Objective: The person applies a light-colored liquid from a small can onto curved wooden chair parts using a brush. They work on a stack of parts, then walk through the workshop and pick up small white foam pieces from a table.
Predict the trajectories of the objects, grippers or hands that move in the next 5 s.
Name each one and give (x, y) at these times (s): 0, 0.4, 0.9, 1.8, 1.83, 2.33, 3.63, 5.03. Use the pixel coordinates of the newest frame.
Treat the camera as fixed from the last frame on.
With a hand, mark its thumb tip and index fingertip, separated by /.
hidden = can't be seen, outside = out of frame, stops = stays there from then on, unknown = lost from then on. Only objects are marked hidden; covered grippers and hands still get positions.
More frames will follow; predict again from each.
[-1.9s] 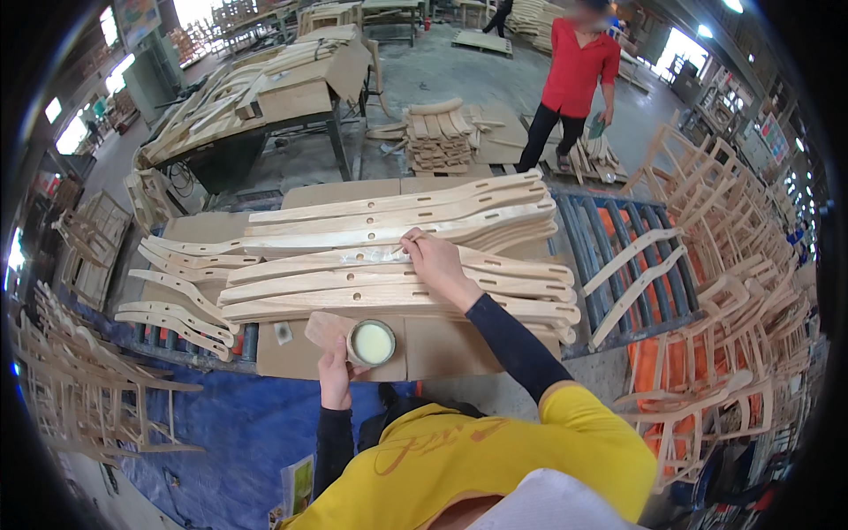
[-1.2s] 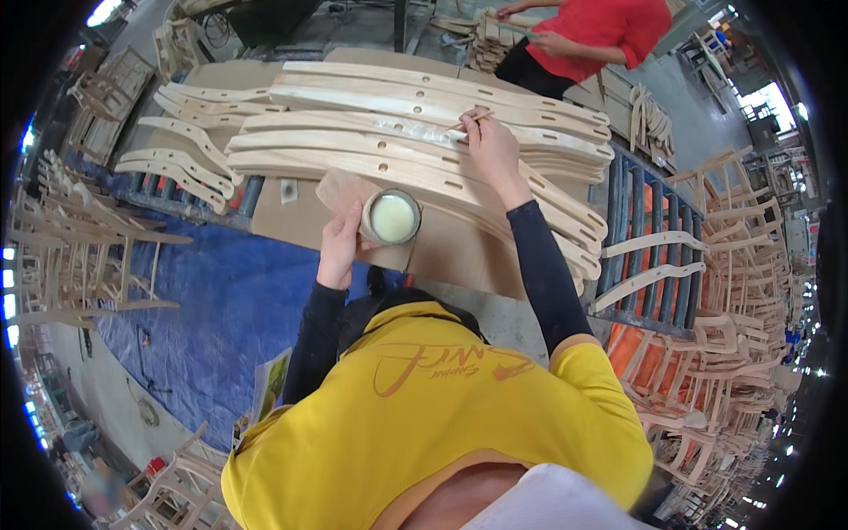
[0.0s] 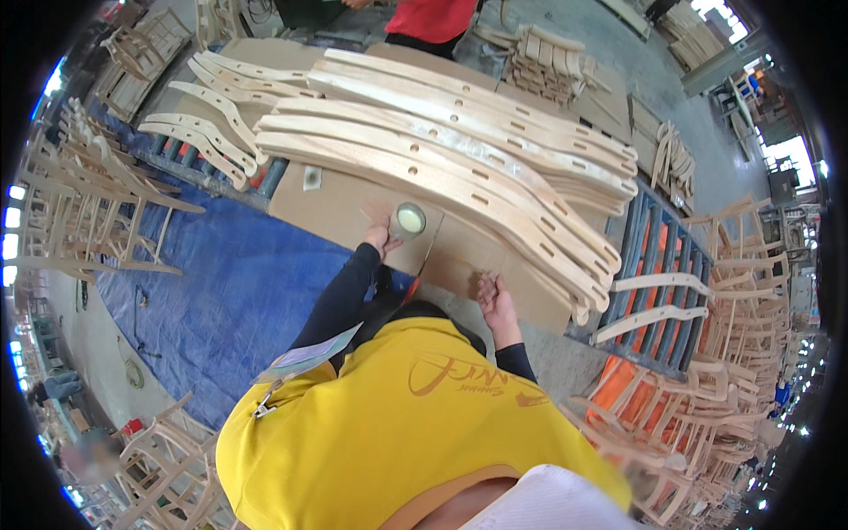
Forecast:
thin wooden-handled brush: (480, 270) (452, 258) (453, 254) (442, 248) (440, 246) (424, 229) (431, 229) (431, 229)
left hand: (387, 214)/(391, 219) (382, 226)/(385, 222) (380, 222)/(384, 223) (337, 282)/(340, 279) (334, 289)/(337, 286) (314, 318)/(318, 315) (338, 263)/(341, 264) (331, 253)/(327, 232)
right hand: (501, 275)/(489, 274) (485, 259)/(474, 259) (488, 252)/(477, 251) (473, 254)/(462, 252) (471, 250)/(460, 249) (451, 229)/(440, 230) (487, 281)/(501, 294) (485, 284)/(494, 285)

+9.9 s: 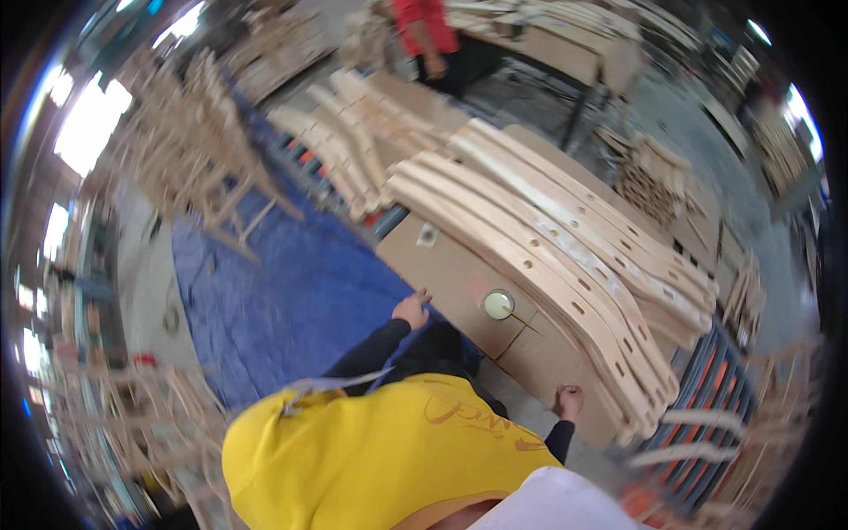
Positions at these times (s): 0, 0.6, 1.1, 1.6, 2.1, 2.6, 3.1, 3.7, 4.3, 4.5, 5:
left hand: (421, 315)/(425, 299) (342, 353)/(344, 351) (294, 374)/(299, 374) (273, 381)/(278, 382) (213, 350)/(218, 350) (202, 335)/(204, 335) (157, 307)/(159, 306) (153, 320)/(156, 323) (117, 258)/(118, 259) (119, 253)/(120, 254) (123, 251)/(125, 253)
right hand: (556, 384)/(563, 390) (511, 335)/(523, 336) (294, 275)/(298, 268) (295, 260)/(301, 254) (226, 242)/(230, 239) (219, 249)/(225, 247) (183, 252)/(187, 250) (150, 240)/(154, 240) (150, 228)/(152, 229) (146, 225)/(148, 226) (136, 200)/(138, 200)

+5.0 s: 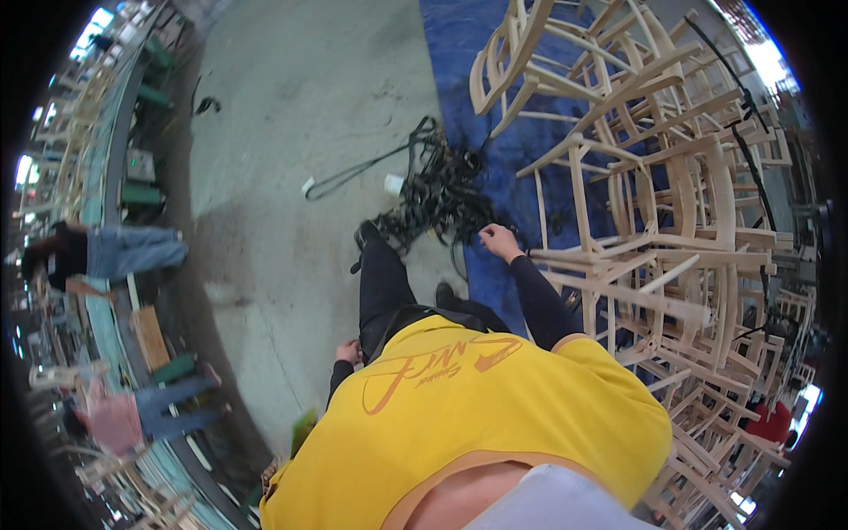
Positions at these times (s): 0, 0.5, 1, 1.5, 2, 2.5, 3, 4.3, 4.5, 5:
left hand: (358, 340)/(360, 341) (285, 121)/(285, 126) (340, 27)/(345, 29) (395, 6)/(398, 9) outside outside outside (696, 40)/(694, 39) (727, 66)/(725, 66) (737, 88)/(735, 88)
right hand: (480, 232)/(483, 233) (451, 157)/(450, 164) (463, 61)/(463, 66) (514, 1)/(512, 4) (573, 25)/(571, 28) (644, 43)/(643, 45) (669, 51)/(667, 53) (724, 83)/(722, 83) (730, 92)/(728, 92) (752, 132)/(749, 132)

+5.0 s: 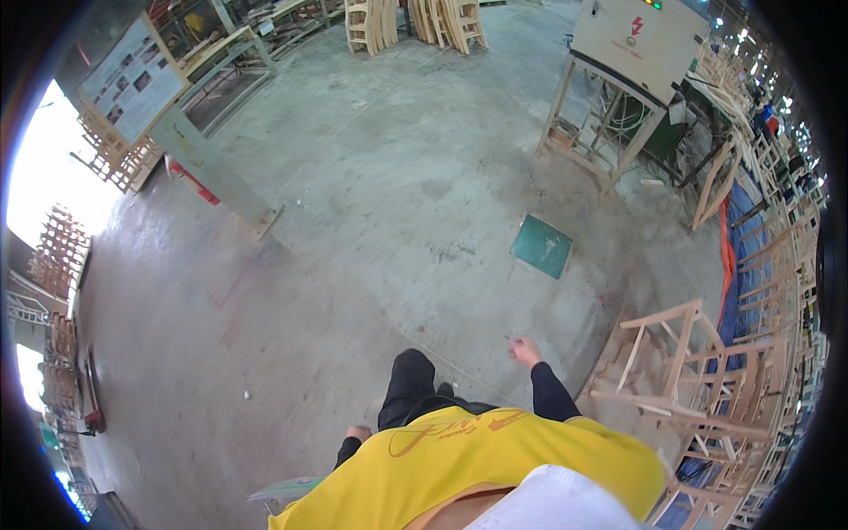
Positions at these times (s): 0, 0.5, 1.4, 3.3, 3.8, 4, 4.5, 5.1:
left hand: (368, 426)/(371, 428) (362, 239)/(359, 241) (427, 127)/(420, 132) outside outside outside outside outside
right hand: (511, 341)/(512, 346) (507, 221)/(507, 227) (523, 90)/(524, 94) (554, 42)/(553, 43) (555, 23)/(556, 26) (546, 20)/(547, 23) (535, 11)/(536, 13) outside

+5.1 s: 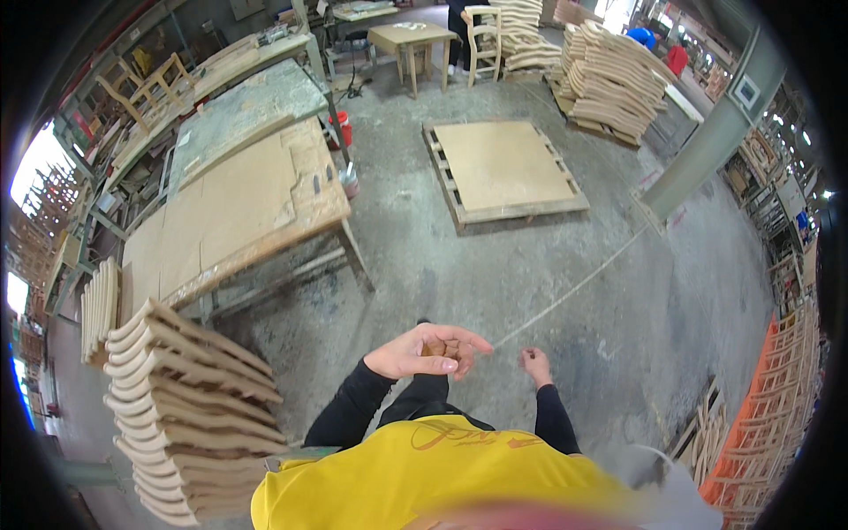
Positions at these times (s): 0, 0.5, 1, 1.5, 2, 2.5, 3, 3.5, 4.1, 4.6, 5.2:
small white foam pieces: hidden hidden hidden hidden hidden hidden (376, 12) (372, 15) (369, 14) (383, 7) (399, 15)
left hand: (458, 368)/(487, 349) (414, 200)/(412, 195) (386, 145)/(381, 146) (371, 89)/(368, 89) (366, 41)/(366, 42) (364, 9)/(364, 10) (376, 12)/(378, 11) (371, 17)/(370, 16) (368, 15)/(368, 13) (384, 6)/(385, 8) (407, 10)/(412, 17)
right hand: (523, 355)/(523, 356) (505, 284)/(504, 289) (476, 182)/(480, 188) (436, 115)/(439, 119) (422, 92)/(423, 95) (412, 43)/(414, 48) (400, 34)/(402, 36) (394, 27)/(396, 29) (388, 13)/(389, 14) (390, 7)/(393, 10) (401, 12)/(403, 14)

